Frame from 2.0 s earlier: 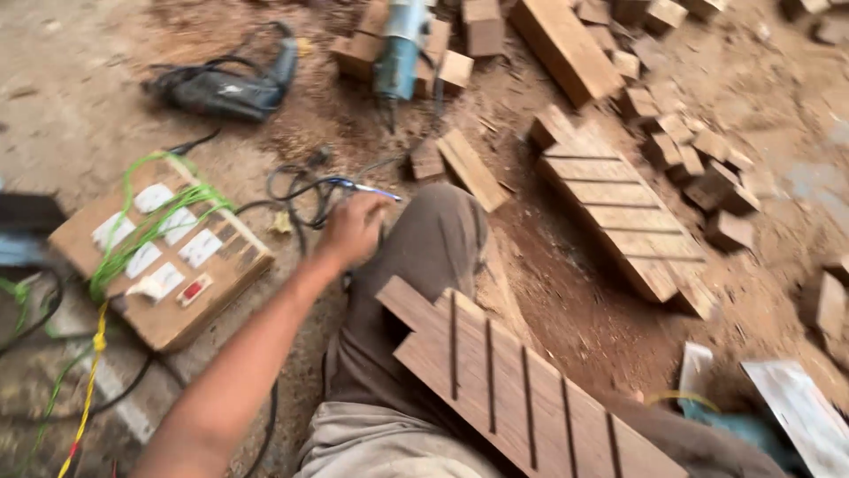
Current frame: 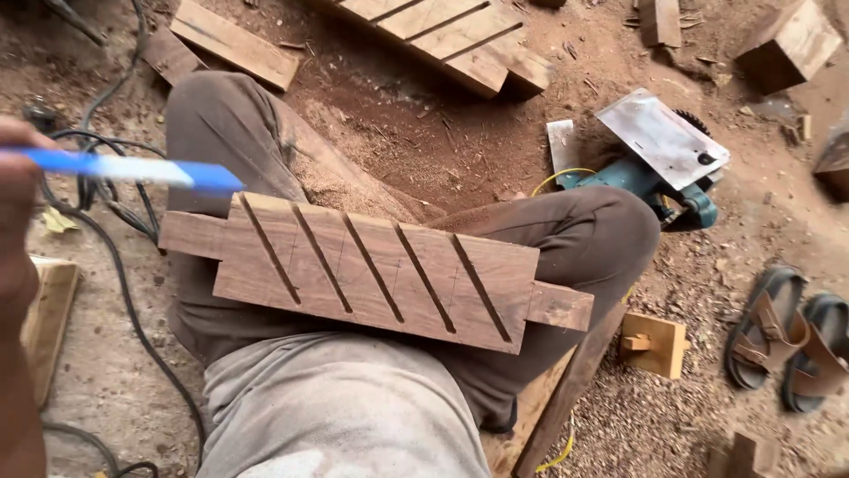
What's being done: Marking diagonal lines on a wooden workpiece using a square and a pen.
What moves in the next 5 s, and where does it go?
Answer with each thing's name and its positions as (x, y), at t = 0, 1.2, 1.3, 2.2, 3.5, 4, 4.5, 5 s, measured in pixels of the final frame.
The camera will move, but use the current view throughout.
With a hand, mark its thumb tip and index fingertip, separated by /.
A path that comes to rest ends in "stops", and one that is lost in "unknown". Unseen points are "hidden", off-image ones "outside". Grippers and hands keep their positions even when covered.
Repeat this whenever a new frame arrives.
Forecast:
blue and white pen: (117, 167) (362, 261) (394, 237) (531, 326) (504, 397) (448, 373) (533, 332) (520, 339)
metal try square: hidden (313, 158) (333, 154) (382, 223) (408, 216) (418, 216) (415, 214) (421, 219)
wooden workpiece with diagonal grooves: (374, 272) (374, 272) (374, 272) (374, 272) (374, 272) (337, 247) (332, 251) (338, 243)
left hand: (33, 172)/(60, 178) (374, 288)/(367, 243) (375, 273)/(368, 231) (339, 328)/(365, 300) (372, 316)/(396, 285) (371, 334)/(402, 289) (354, 336)/(390, 304) (356, 322)/(399, 298)
right hand: (611, 233)/(608, 219) (321, 300)/(342, 195) (357, 229)/(364, 194) (480, 344)/(536, 294) (448, 381)/(479, 371) (404, 360)/(438, 350) (518, 339)/(492, 325) (510, 318)/(517, 300)

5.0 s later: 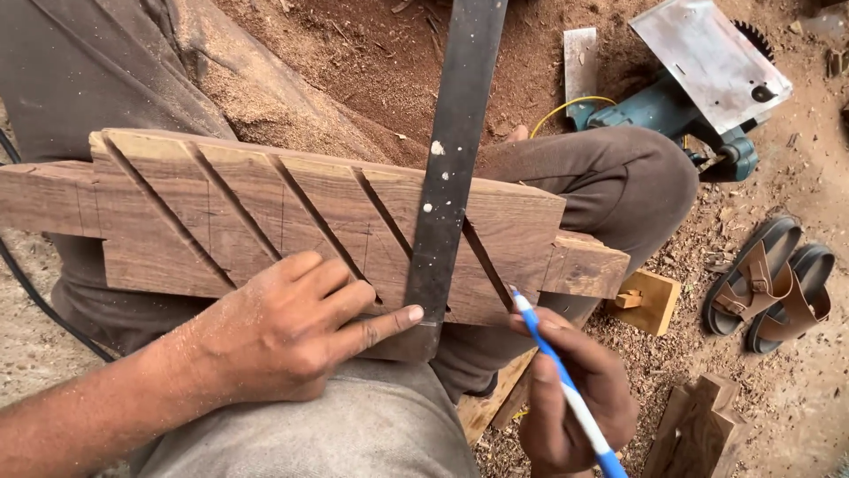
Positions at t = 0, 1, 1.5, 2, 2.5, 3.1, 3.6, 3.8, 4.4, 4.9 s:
blue and white pen: (568, 385) (531, 387) (534, 386) (546, 383) (552, 386) (545, 389) (544, 383) (649, 397) (508, 387) (494, 394)
right hand: (557, 356)/(565, 328) (507, 352)/(512, 317) (509, 350)/(517, 315) (525, 347)/(525, 313) (535, 358)/(533, 326) (526, 355)/(529, 329) (513, 345)/(517, 305) (646, 393)/(625, 345) (476, 336)/(484, 298) (478, 347)/(486, 307)

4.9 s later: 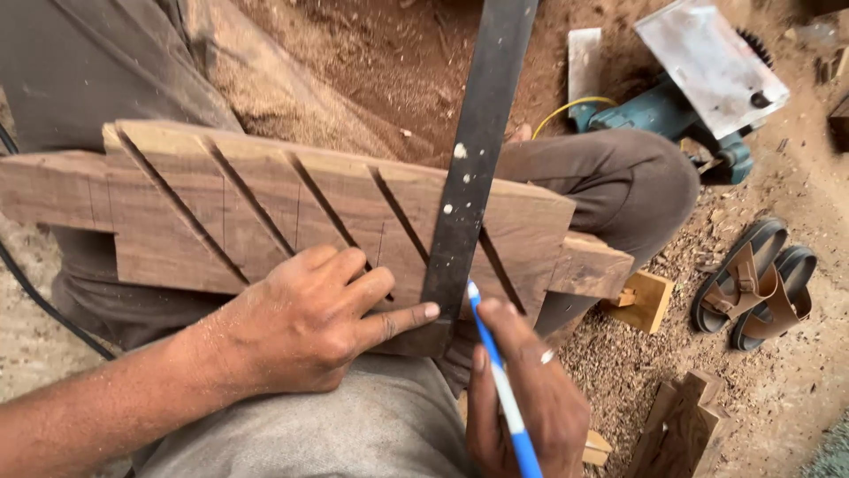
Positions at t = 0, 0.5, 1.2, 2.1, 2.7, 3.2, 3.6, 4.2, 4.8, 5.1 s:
blue and white pen: (504, 388) (533, 381) (515, 386) (580, 398) (601, 385) (547, 394) (557, 386) (521, 379) (598, 362) (603, 351)
metal try square: (466, 193) (461, 197) (465, 193) (468, 194) (365, 177) (402, 181) (404, 175) (405, 175) (452, 186) (468, 187)
wooden workpiece with diagonal grooves: (340, 223) (335, 229) (335, 226) (343, 229) (355, 225) (354, 225) (359, 220) (361, 222) (346, 221) (347, 221)
left hand: (371, 321)/(429, 309) (368, 333)/(428, 311) (367, 328)/(424, 309) (361, 330)/(425, 309) (273, 312)/(334, 294) (306, 310)/(370, 298) (313, 305)/(371, 293) (312, 302)/(372, 294) (360, 306)/(409, 289) (368, 313)/(439, 300)
right hand: (488, 342)/(496, 302) (498, 328)/(503, 292) (490, 333)/(497, 292) (535, 365)/(539, 315) (582, 335)/(586, 285) (508, 344)/(509, 297) (518, 336)/(524, 291) (478, 340)/(476, 295) (572, 334)/(562, 282) (583, 327)/(565, 277)

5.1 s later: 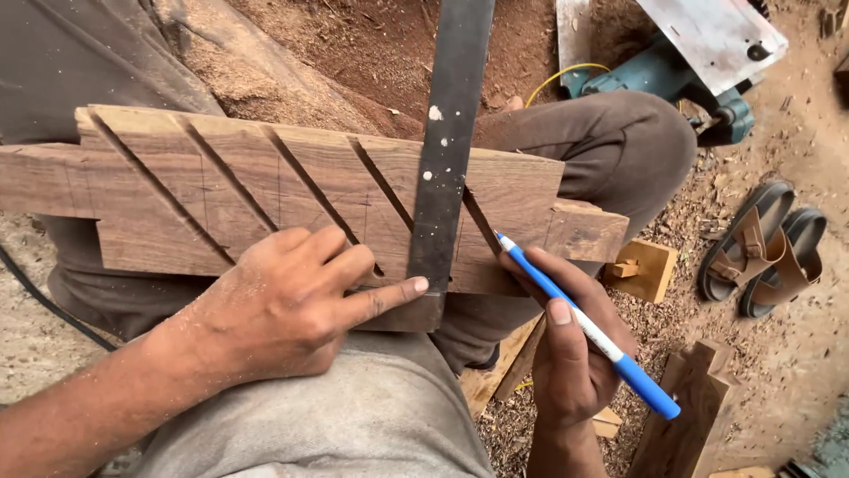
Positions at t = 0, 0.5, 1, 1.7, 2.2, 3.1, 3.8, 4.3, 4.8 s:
blue and white pen: (586, 325) (584, 327) (579, 329) (579, 330) (581, 326) (572, 333) (569, 341) stops
right hand: (565, 302)/(547, 252) (558, 301)/(542, 252) (554, 304)/(538, 257) (554, 304)/(538, 258) (553, 303)/(538, 255) (538, 303)/(522, 257) (529, 302)/(522, 271) (525, 305)/(517, 268) (526, 303)/(521, 262)

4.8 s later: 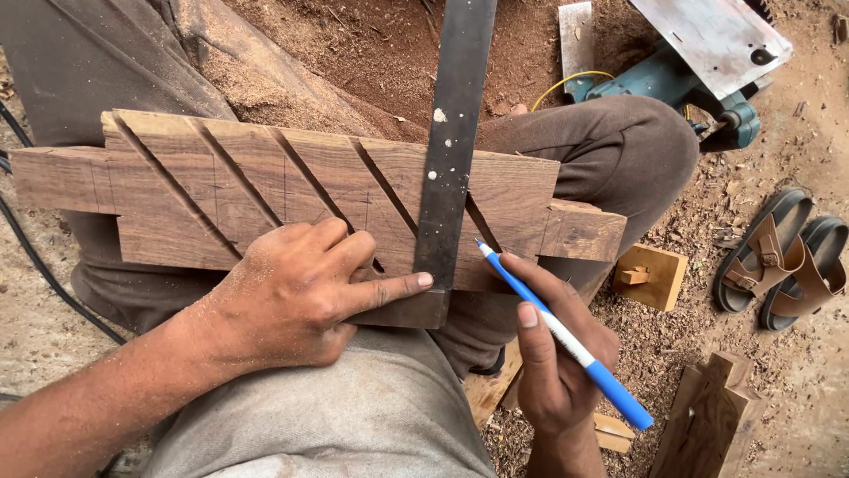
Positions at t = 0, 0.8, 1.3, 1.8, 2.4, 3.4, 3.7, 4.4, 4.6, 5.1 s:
blue and white pen: (564, 335) (552, 335) (528, 326) (529, 334) (575, 360) (683, 241) (665, 258) (653, 212) (673, 210) (746, 233)
metal try square: (448, 166) (451, 165) (451, 168) (455, 167) (410, 164) (332, 172) (331, 163) (292, 179) (299, 182) (352, 142)
wooden workpiece with diagonal grooves: (332, 203) (334, 204) (333, 210) (333, 217) (329, 211) (301, 207) (296, 207) (294, 217) (302, 220) (309, 197)
left hand: (352, 296)/(427, 277) (356, 299)/(428, 278) (354, 295)/(423, 284) (354, 302)/(425, 287) (307, 301)/(378, 280) (264, 301)/(310, 283) (246, 292)/(297, 280) (223, 253)/(265, 247) (237, 259)/(278, 246) (276, 240)/(318, 227)
right hand: (525, 298)/(520, 258) (515, 298)/(507, 261) (494, 283)/(495, 243) (493, 289)/(491, 247) (536, 319)/(536, 276) (635, 235)/(624, 216) (604, 241)/(601, 227) (645, 189)/(608, 179) (665, 184)/(625, 154) (718, 196)/(690, 170)

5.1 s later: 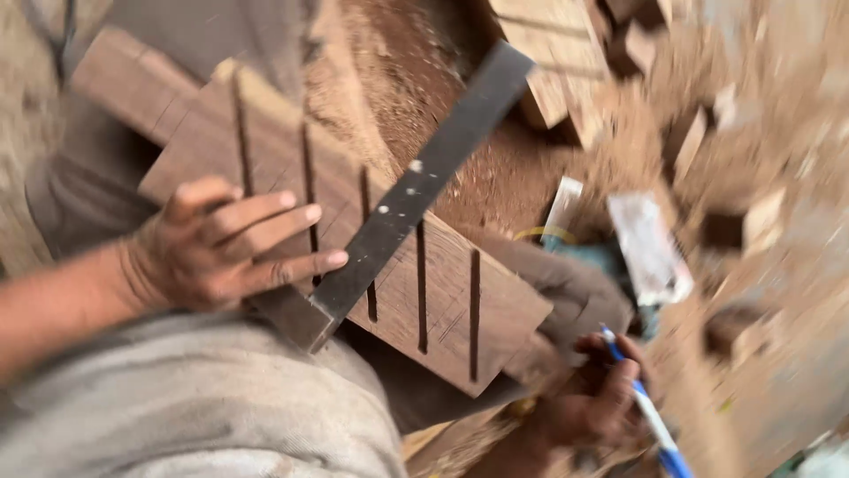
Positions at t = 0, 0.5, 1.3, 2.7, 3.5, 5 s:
blue and white pen: (646, 405) (566, 426) (560, 410) (643, 470) (566, 432) (547, 395)
metal try square: (405, 206) (396, 211) (404, 222) (448, 237) (502, 262) (501, 263)
wooden workpiece with diagonal grooves: (338, 228) (389, 238) (384, 230) (410, 261) (408, 252) (402, 249)
left hand: (291, 252)/(340, 260) (320, 295)/(348, 261) (322, 283)/(357, 261) (358, 321)/(394, 322) (391, 343)/(454, 338) (398, 337)/(448, 338)
right hand: (638, 371)/(622, 343) (507, 355)/(513, 346) (503, 334)/(509, 331) (598, 419)/(592, 405) (531, 377)/(519, 348) (507, 339)/(511, 324)

